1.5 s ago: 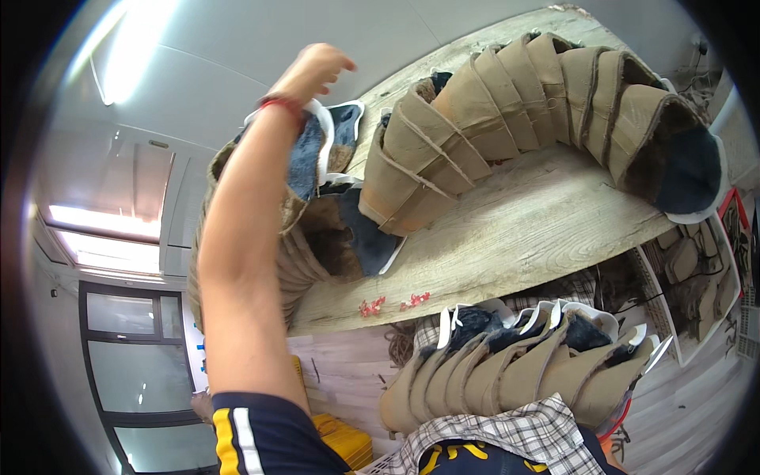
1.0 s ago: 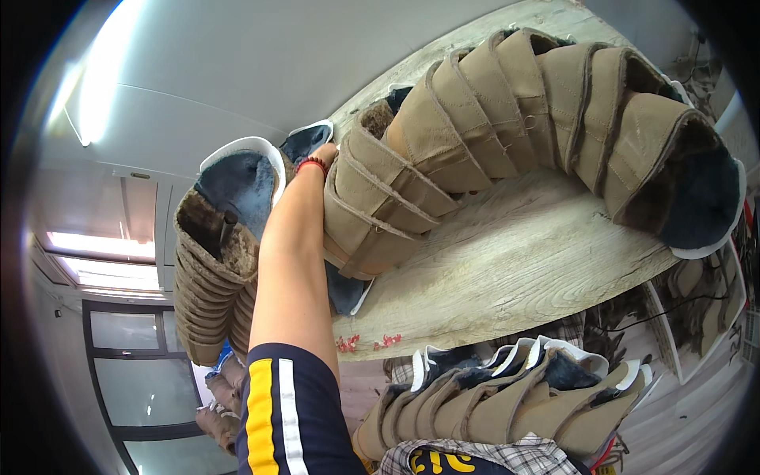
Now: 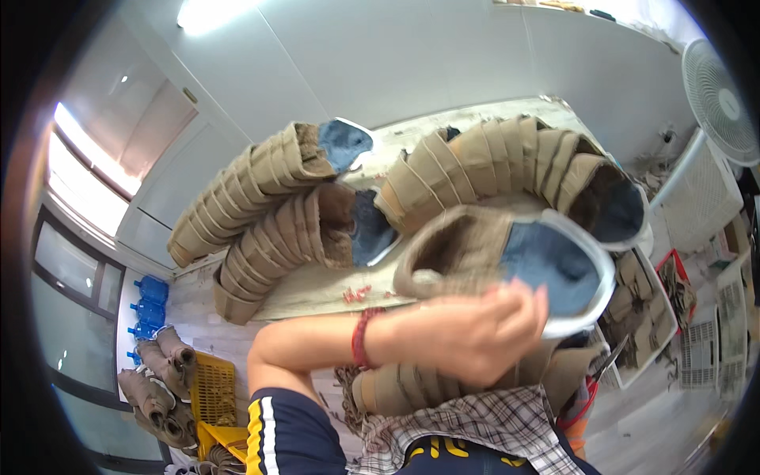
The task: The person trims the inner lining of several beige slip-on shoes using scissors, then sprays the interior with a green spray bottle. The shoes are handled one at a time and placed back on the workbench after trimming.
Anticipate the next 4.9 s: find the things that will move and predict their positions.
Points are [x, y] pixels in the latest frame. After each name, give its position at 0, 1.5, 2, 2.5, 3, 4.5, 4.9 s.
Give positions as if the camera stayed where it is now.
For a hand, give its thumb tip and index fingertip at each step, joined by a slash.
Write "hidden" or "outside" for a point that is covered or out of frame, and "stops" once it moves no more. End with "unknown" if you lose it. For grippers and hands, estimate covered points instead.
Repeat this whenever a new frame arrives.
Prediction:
red-handled scissors: [588, 389] [458, 378] [428, 381] [438, 348] [422, 344] [587, 373] [595, 376]
beige fur-lined shoe upper: [499, 264] [416, 368] [412, 367] [420, 371] [419, 373] [566, 378] [568, 377]
stack of beige shoe uppers: [463, 382] [463, 382] [463, 382] [463, 382] [463, 382] [463, 382] [478, 368]
left hand: [507, 317]/[519, 293] [336, 404]/[356, 384] [336, 402]/[356, 382] [336, 400]/[355, 380] [335, 399]/[356, 379] [517, 393]/[541, 378] [346, 411]/[353, 400]
right hand: [574, 381]/[569, 379] [480, 385]/[481, 357] [448, 386]/[453, 362] [464, 353]/[462, 325] [450, 326]/[444, 319] [560, 390]/[571, 365] [566, 386]/[570, 364]

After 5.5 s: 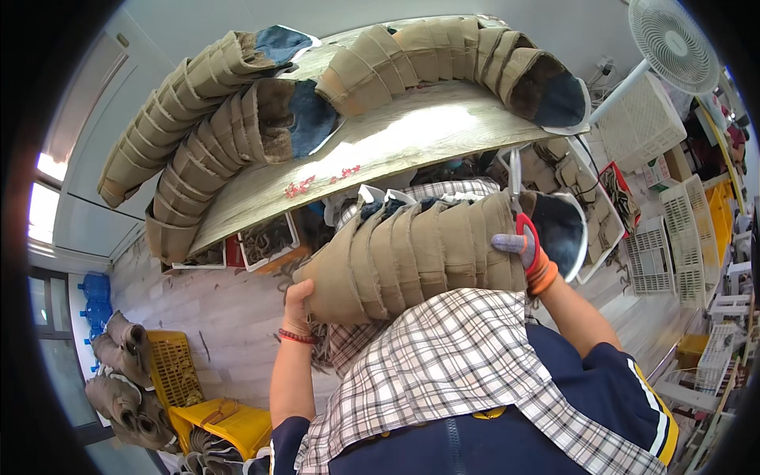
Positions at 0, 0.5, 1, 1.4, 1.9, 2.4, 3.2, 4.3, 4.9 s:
red-handled scissors: [520, 216] [528, 235] [536, 263] [575, 242] [550, 40] [228, 37] outside outside [402, 165]
stack of beige shoe uppers: [427, 259] [425, 258] [426, 266] [444, 275] stops
stack of beige shoe uppers: [190, 97] [190, 97] [190, 97] [196, 101] [196, 93] [185, 100] outside [366, 19] [366, 19]
beige fur-lined shoe upper: hidden hidden hidden hidden hidden hidden hidden [199, 20] [334, 209]
left hand: [307, 282]/[325, 261] [329, 306]/[335, 286] [92, 221]/[91, 230] [91, 210]/[97, 204] [96, 186]/[107, 178] [101, 177]/[112, 169] [246, 19]/[256, 16] [154, 67]/[163, 55] [279, 282]/[284, 271]
right hand: [496, 240]/[487, 220] [499, 257]/[499, 240] [516, 248]/[509, 247] [576, 238]/[558, 243] [528, 49]/[526, 54] [206, 55]/[209, 67] outside outside [430, 169]/[423, 140]

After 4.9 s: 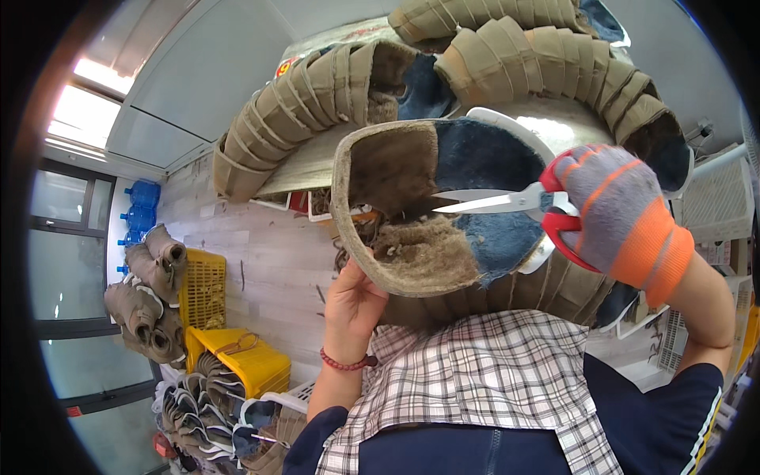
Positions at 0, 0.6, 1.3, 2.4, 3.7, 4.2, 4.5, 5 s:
red-handled scissors: [532, 202] [459, 241] [474, 245] [718, 346] [618, 293] [599, 280] stops
stack of beige shoe uppers: [511, 297] [511, 297] [511, 297] [511, 297] [497, 264] [482, 251] [487, 253] [493, 253]
beige fur-lined shoe upper: [433, 204] [424, 230] [423, 229] [676, 317] [603, 294] [589, 281] [591, 284] hidden
left hand: [355, 261]/[363, 251] [362, 283]/[373, 266] [360, 291]/[365, 284] [620, 314]/[654, 284] [363, 314]/[369, 298] [356, 285]/[352, 273] [411, 255]/[424, 212] [486, 262]/[467, 240]
right hand: [557, 217]/[562, 186] [481, 241]/[490, 219] [495, 258]/[504, 237] [689, 327]/[702, 307] [586, 308]/[588, 285] [578, 286]/[573, 272] [577, 284]/[575, 270] [565, 289]/[568, 277]

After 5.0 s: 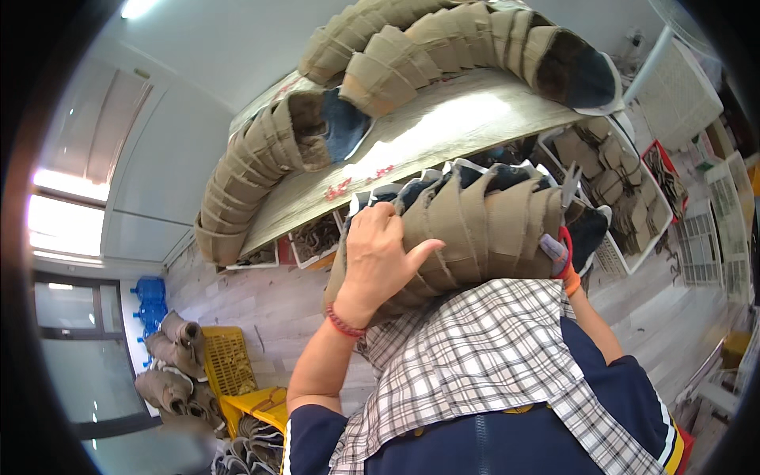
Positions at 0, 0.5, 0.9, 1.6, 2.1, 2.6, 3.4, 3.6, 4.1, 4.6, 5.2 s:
red-handled scissors: [565, 226] [557, 226] [560, 228] [558, 216] outside [272, 37] [485, 30] [615, 83] [570, 40] [561, 32] [577, 49]
stack of beige shoe uppers: [463, 237] [479, 235] [471, 230] [443, 244] [195, 95] [230, 88] [271, 68] stops
curved stack of beige shoe uppers: [469, 42] [469, 42] [469, 42] [469, 42] [469, 42] [469, 42] [469, 42] [469, 42] [491, 54] [469, 48] [464, 44]
left hand: [426, 240]/[401, 227] [467, 213]/[513, 191] [408, 243]/[427, 213] [338, 295]/[354, 272] [146, 211]/[155, 194] [170, 150]/[181, 141] [255, 109]/[263, 103] [331, 123]/[335, 116] [376, 87]/[379, 82] [369, 83]/[369, 79] [371, 70]/[337, 69]
right hand: [538, 243]/[536, 230] [533, 239]/[527, 215] [530, 242]/[528, 228] [533, 248]/[524, 214] [290, 27]/[280, 22] [252, 53]/[247, 53] [464, 24]/[480, 14] [578, 69]/[592, 74] [543, 45]/[546, 37] [543, 38]/[536, 31] [567, 44]/[561, 48]

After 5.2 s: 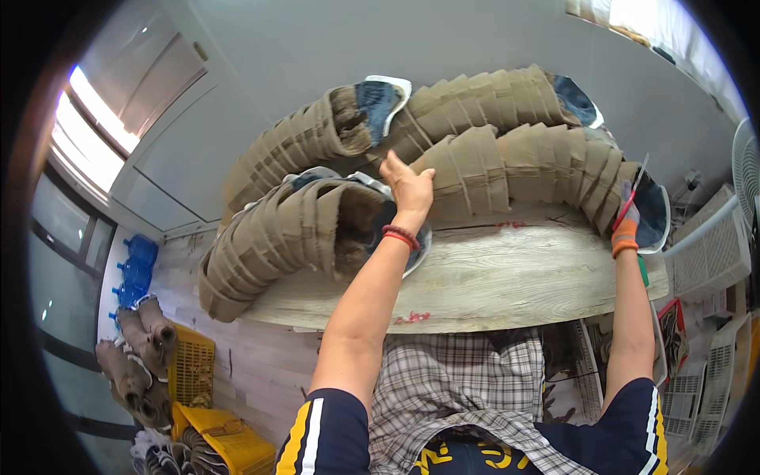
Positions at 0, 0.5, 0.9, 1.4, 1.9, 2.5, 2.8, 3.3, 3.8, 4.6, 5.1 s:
red-handled scissors: [632, 196] [565, 247] stops
curved stack of beige shoe uppers: [528, 166] [533, 151] stops
left hand: [428, 171]/[393, 155] [336, 239]/[296, 226] [320, 225]/[288, 211] [439, 307]/[446, 283] [439, 328]/[452, 313] [472, 335]/[486, 322] [544, 393]/[556, 393] [513, 456]/[527, 463] [505, 455]/[508, 449] [557, 450]/[553, 448] [554, 444]/[550, 430]
right hand: [624, 188]/[615, 188] [565, 257]/[574, 253] [564, 285]/[575, 271] outside outside [609, 436]/[608, 440] [606, 403]/[606, 407] outside outside outside outside

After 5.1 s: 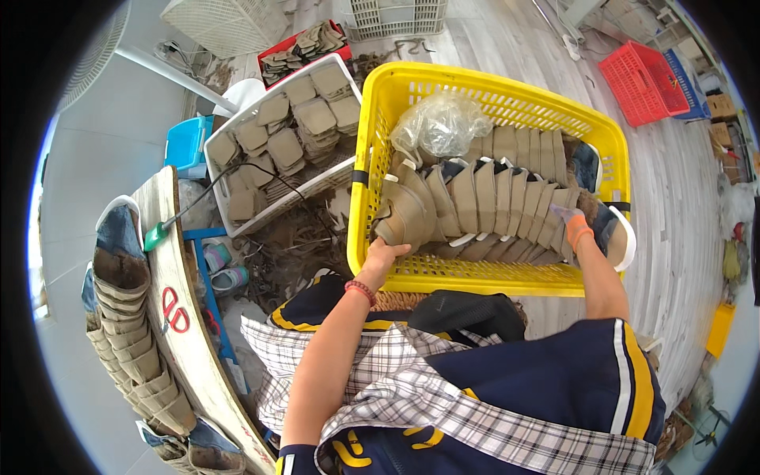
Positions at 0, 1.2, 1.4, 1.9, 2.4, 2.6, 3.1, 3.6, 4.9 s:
stack of beige shoe uppers with white trim: [493, 204] [485, 198] [468, 174] [448, 161] [374, 181] [277, 249] [163, 367] [186, 357] [191, 364]
green-handled tool: [157, 235] [157, 235] [157, 235] [157, 235] [157, 235] [157, 235] hidden hidden [189, 156]
left hand: [407, 244]/[394, 240] [378, 242]/[389, 228] [350, 272]/[359, 239] [331, 333]/[340, 282] [278, 402]/[265, 348] [263, 453]/[238, 411] outside/[253, 461] [277, 469]/[268, 459] outside
right hand: [562, 198]/[562, 206] [588, 220]/[582, 209] [595, 191]/[587, 185] [586, 166]/[571, 154] [545, 133]/[534, 123] [439, 105]/[428, 101] [125, 306]/[111, 294] [151, 285]/[150, 268] [183, 176]/[179, 158]

